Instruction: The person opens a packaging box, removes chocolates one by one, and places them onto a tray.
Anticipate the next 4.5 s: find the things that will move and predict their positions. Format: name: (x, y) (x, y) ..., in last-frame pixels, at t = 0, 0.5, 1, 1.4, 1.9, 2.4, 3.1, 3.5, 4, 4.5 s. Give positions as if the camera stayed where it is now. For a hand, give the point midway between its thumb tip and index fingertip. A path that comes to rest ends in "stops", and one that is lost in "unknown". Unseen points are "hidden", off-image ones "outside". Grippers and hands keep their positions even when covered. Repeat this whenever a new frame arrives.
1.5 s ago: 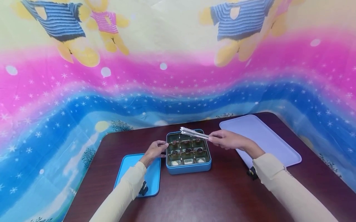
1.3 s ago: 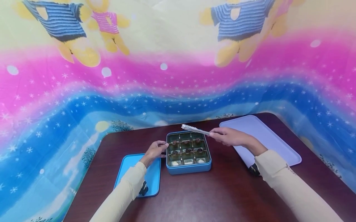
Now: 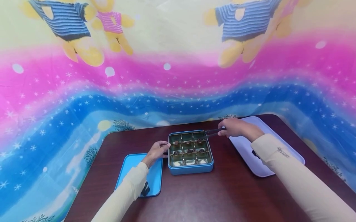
metal tongs: (213, 132) (209, 130) (205, 132) (205, 134) (204, 134) (205, 132) (209, 125) (227, 118) (244, 123) (246, 126)
brown rectangular chocolate: (200, 141) (200, 141) (200, 141) (200, 141) (199, 141) (199, 139) (200, 131) (216, 123) (233, 127) (235, 130)
right hand: (220, 133) (215, 131) (212, 132) (210, 132) (211, 131) (213, 132) (219, 124) (237, 118) (254, 124) (257, 127)

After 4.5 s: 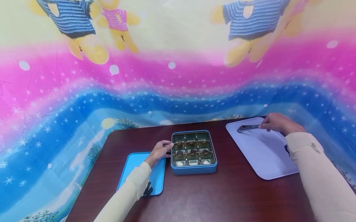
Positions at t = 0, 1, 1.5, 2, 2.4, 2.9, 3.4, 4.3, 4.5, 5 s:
metal tongs: (251, 127) (222, 117) (209, 125) (203, 129) (199, 134) (197, 134) (196, 135) (197, 129) (201, 124) (227, 114)
brown rectangular chocolate: (191, 142) (191, 142) (191, 142) (191, 142) (191, 142) (191, 142) (191, 142) (192, 136) (193, 130) (218, 119)
right hand: (263, 129) (232, 118) (216, 126) (210, 130) (207, 131) (204, 133) (202, 134) (205, 128) (211, 122) (237, 112)

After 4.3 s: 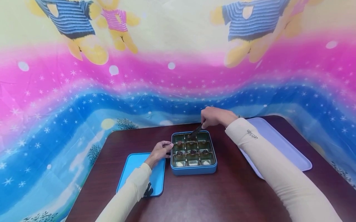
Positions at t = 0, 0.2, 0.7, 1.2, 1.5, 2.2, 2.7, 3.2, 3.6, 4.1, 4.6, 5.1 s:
metal tongs: (197, 129) (201, 124) (227, 114) (256, 117) (262, 119) (269, 124) (243, 112) (210, 118) (195, 126) (187, 131) (184, 135) (183, 136)
brown rectangular chocolate: (192, 137) (193, 131) (217, 119) (248, 121) (254, 124) (260, 127) stops
right hand: (205, 129) (211, 123) (237, 112) (268, 116) (274, 121) (278, 126) (252, 113) (218, 117) (203, 124) (194, 130) (190, 133) (189, 134)

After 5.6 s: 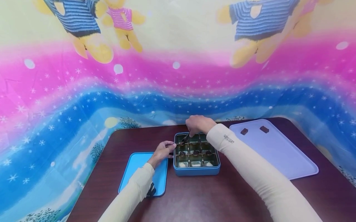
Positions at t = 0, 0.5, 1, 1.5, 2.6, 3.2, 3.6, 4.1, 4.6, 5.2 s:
metal tongs: (187, 137) (188, 136) (191, 131) (206, 123) (257, 131) (264, 136) (260, 129) (230, 124) (213, 133) (204, 143)
brown rectangular chocolate: (182, 144) (182, 143) (184, 137) (196, 129) (244, 135) (253, 140) stops
right hand: (193, 136) (193, 135) (200, 130) (216, 122) (267, 131) (275, 137) (271, 130) (238, 126) (219, 133) (213, 143)

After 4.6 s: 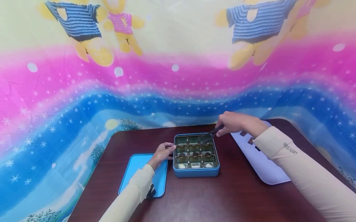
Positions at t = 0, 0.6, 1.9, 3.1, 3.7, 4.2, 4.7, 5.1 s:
metal tongs: (211, 134) (203, 144) (201, 146) (236, 126) (274, 129) (282, 136) (281, 132) (258, 131)
dark square chocolate: (195, 154) (195, 154) (195, 154) (224, 130) (259, 132) (268, 139) stops
right hand: (218, 134) (211, 144) (209, 147) (249, 127) (287, 131) (296, 138) (294, 135) (270, 132)

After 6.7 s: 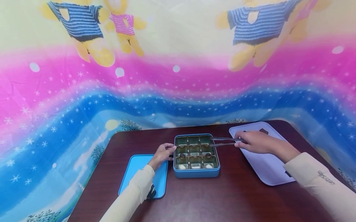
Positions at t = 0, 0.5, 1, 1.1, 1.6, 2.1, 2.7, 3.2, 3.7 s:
metal tongs: (226, 142) (222, 145) (217, 145) (217, 145) (215, 146) (213, 148) (212, 148) (212, 148) (214, 143)
right hand: (237, 143) (232, 145) (228, 144) (227, 144) (225, 144) (223, 145) (221, 145) (222, 146) (225, 142)

